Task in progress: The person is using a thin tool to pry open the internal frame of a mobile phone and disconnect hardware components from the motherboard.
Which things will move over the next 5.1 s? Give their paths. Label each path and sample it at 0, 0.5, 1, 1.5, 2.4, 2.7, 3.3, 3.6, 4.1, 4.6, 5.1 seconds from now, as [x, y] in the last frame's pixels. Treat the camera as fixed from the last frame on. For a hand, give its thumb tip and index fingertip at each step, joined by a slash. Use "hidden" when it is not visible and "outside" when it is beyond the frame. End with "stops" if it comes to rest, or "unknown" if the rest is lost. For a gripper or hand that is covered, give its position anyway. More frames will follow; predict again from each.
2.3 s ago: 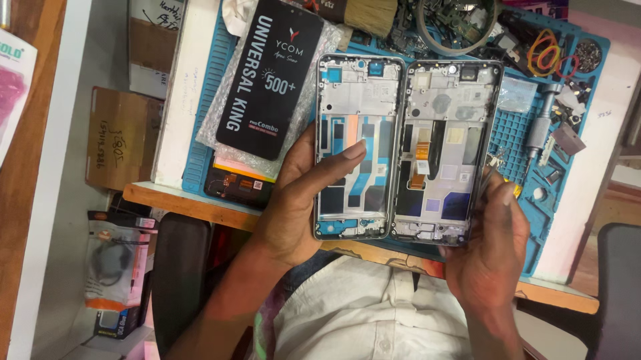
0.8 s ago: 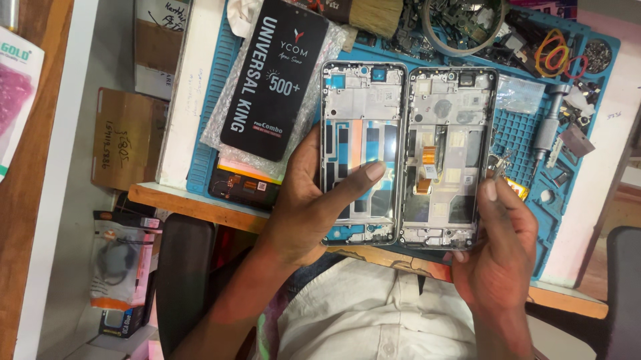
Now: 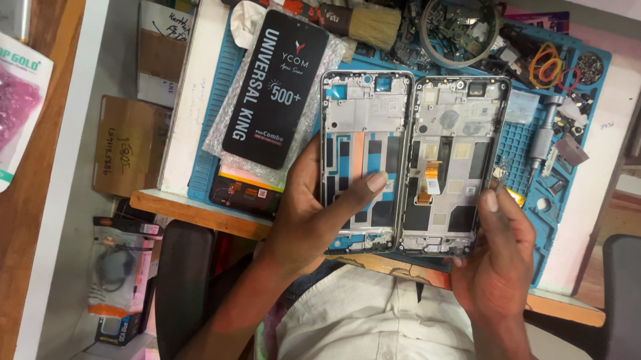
phone midframe with blue film strips: [364, 162] [366, 162] [369, 163] [373, 165] [375, 165] [374, 167] [374, 166] [374, 167] [375, 170] [374, 170] [380, 167]
phone frame with orange flex cable: [453, 167] [458, 166] [458, 166] [461, 166] stops
left hand: [377, 183]/[368, 135] [380, 185]/[372, 133] [378, 187]/[376, 138] [378, 189]/[378, 136] [378, 193]/[380, 141] [378, 194]/[381, 147] [379, 193]/[382, 148] [380, 193]/[381, 146] [378, 194]/[375, 141] [378, 196]/[380, 141] [391, 212]/[394, 151]
right hand: [493, 197]/[475, 193] [494, 194]/[474, 192] [495, 192]/[472, 189] [497, 194]/[476, 187] [499, 192]/[472, 194] [498, 195]/[474, 192] [499, 192]/[474, 191] [498, 192]/[477, 191] [501, 196]/[476, 196] [502, 196]/[476, 204] [500, 197]/[476, 211]

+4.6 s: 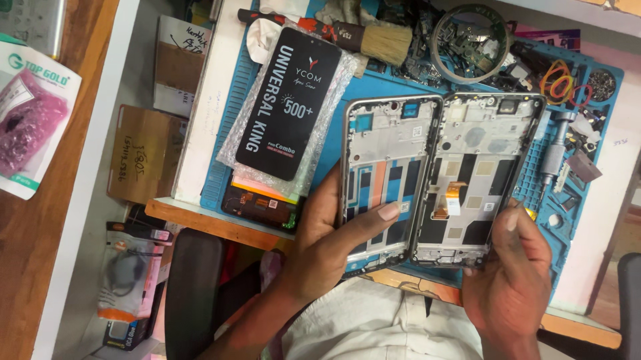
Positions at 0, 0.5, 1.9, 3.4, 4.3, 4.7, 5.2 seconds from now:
phone midframe with blue film strips: [386, 184] [392, 181] [389, 194] [387, 197] [378, 199] [379, 207] [381, 209]
phone frame with orange flex cable: [476, 182] [475, 181] [477, 185] [488, 192] [488, 192] [483, 194] [469, 233]
left hand: [390, 210]/[392, 155] [402, 227]/[406, 165] [396, 235]/[395, 170] [388, 201]/[385, 147] [386, 184]/[343, 119] [376, 202]/[344, 131] [367, 173]/[352, 131]
right hand: [513, 211]/[486, 219] [511, 212]/[487, 226] [508, 222]/[497, 243] [531, 222]/[492, 201] [534, 227]/[493, 220] [531, 229]/[489, 221] [523, 270]/[494, 243]

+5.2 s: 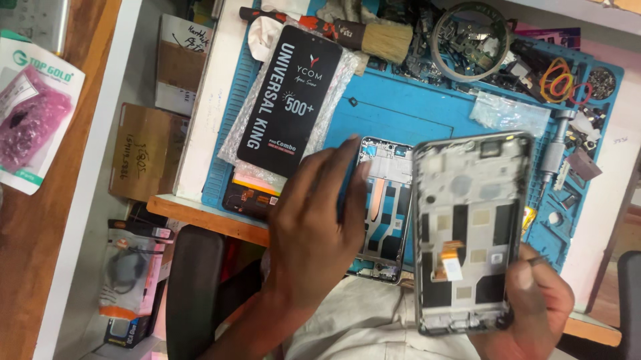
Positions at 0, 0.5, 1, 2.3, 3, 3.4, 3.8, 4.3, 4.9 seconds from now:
phone midframe with blue film strips: [381, 210] [370, 201] stops
phone frame with orange flex cable: [469, 234] [385, 235] [389, 255] [397, 272] [394, 277] [397, 279] stops
thin metal tweezers: hidden [554, 240] [495, 246] [425, 237] [428, 241] [427, 239] [420, 240] [417, 239] [424, 245]
left hand: [367, 174]/[352, 133] [319, 183]/[405, 148] [332, 184]/[419, 173] [370, 205]/[448, 200] [382, 212]/[450, 212] [383, 213]/[452, 210] [381, 222]/[437, 211] [375, 221]/[434, 214] [378, 226]/[437, 225]
right hand: [521, 270]/[493, 244] [535, 246]/[529, 215] [490, 260]/[523, 224] [418, 246]/[427, 223] [421, 250]/[426, 228] [418, 257]/[419, 237] [415, 260]/[416, 248] [407, 255]/[407, 249] [415, 265]/[414, 254]

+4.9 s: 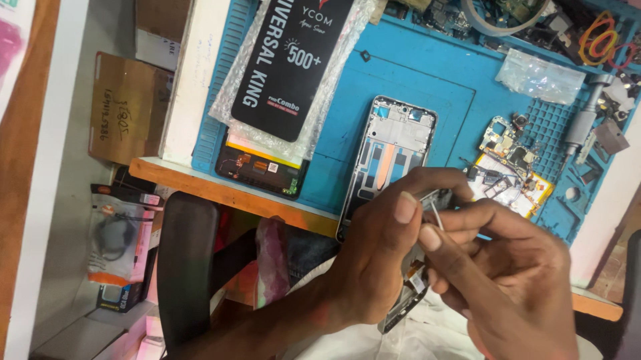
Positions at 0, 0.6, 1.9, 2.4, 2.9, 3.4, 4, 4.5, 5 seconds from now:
thin metal tweezers: [439, 220] [425, 216] [429, 228] [424, 222] [423, 214] [424, 224] [424, 227] [425, 229] [430, 215]
left hand: [399, 197]/[459, 198] [386, 193]/[442, 189] [393, 195]/[449, 191] [396, 209]/[450, 193] [388, 197]/[443, 191] [393, 203]/[441, 187] [389, 213]/[445, 189] [402, 215]/[450, 194] [395, 207]/[450, 193]
right hand: [427, 240]/[426, 229] [416, 237]/[413, 224] [426, 238]/[430, 214] [430, 241]/[428, 235] [427, 234]/[423, 231] [423, 239]/[427, 227] [429, 240]/[419, 238] [431, 249]/[426, 243] [438, 233]/[429, 237]

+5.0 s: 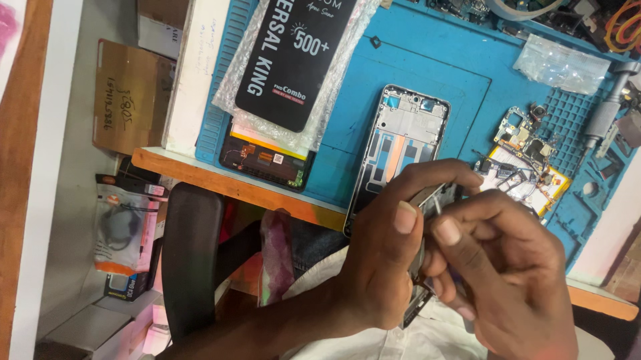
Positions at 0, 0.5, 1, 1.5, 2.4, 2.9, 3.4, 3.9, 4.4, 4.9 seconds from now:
phone frame with orange flex cable: [422, 256] [419, 255] [421, 256] [424, 256] [423, 260] [437, 240] [435, 230] [422, 246] stops
thin metal tweezers: [439, 208] [434, 221] [434, 220] [432, 218] [501, 247] [507, 260] [493, 234] [463, 220] [435, 205] [429, 200]
left hand: [403, 202]/[462, 186] [406, 209]/[457, 185] [409, 209]/[456, 188] [408, 217]/[461, 190] [414, 211]/[470, 190] [429, 240]/[464, 199] [425, 234]/[460, 188] [384, 172]/[453, 164] [382, 183]/[447, 168] [383, 184]/[446, 163]
right hand: [446, 227]/[437, 231] [438, 239]/[437, 239] [441, 236]/[433, 248] [444, 233]/[430, 246] [437, 222]/[457, 205] [448, 229]/[461, 218] [455, 212]/[465, 207] [487, 230]/[497, 182] [445, 223]/[454, 199] [441, 221]/[450, 197]

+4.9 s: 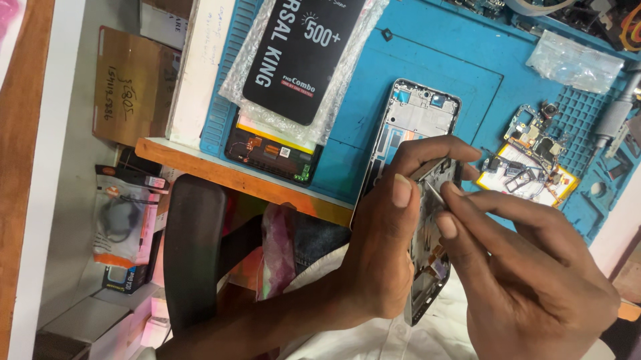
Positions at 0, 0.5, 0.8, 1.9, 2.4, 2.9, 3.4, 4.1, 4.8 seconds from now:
phone midframe with blue film strips: [407, 144] [407, 144] [407, 144] [407, 144] [407, 144] [407, 144] [407, 144] [417, 159] [446, 161]
phone frame with orange flex cable: [433, 240] [431, 243] [435, 248] [431, 247] [438, 237] [458, 218] [626, 180] [637, 183] [637, 183]
thin metal tweezers: [439, 197] [437, 205] [440, 214] [446, 208] [526, 237] [457, 270] [534, 247] [635, 217] [558, 249]
left hand: [398, 180]/[459, 160] [401, 183]/[457, 165] [417, 211]/[463, 175] [405, 197]/[462, 172] [380, 146]/[458, 143] [379, 139]/[447, 115] [454, 156]/[448, 109] [409, 150]/[391, 69] [423, 150]/[465, 93]
right hand: [450, 219]/[461, 194] [442, 224]/[458, 192] [440, 237]/[454, 212] [444, 231]/[451, 207] [511, 237]/[521, 228] [465, 283]/[459, 267] [629, 237]/[619, 230] [634, 230]/[637, 223] [549, 255]/[571, 241]

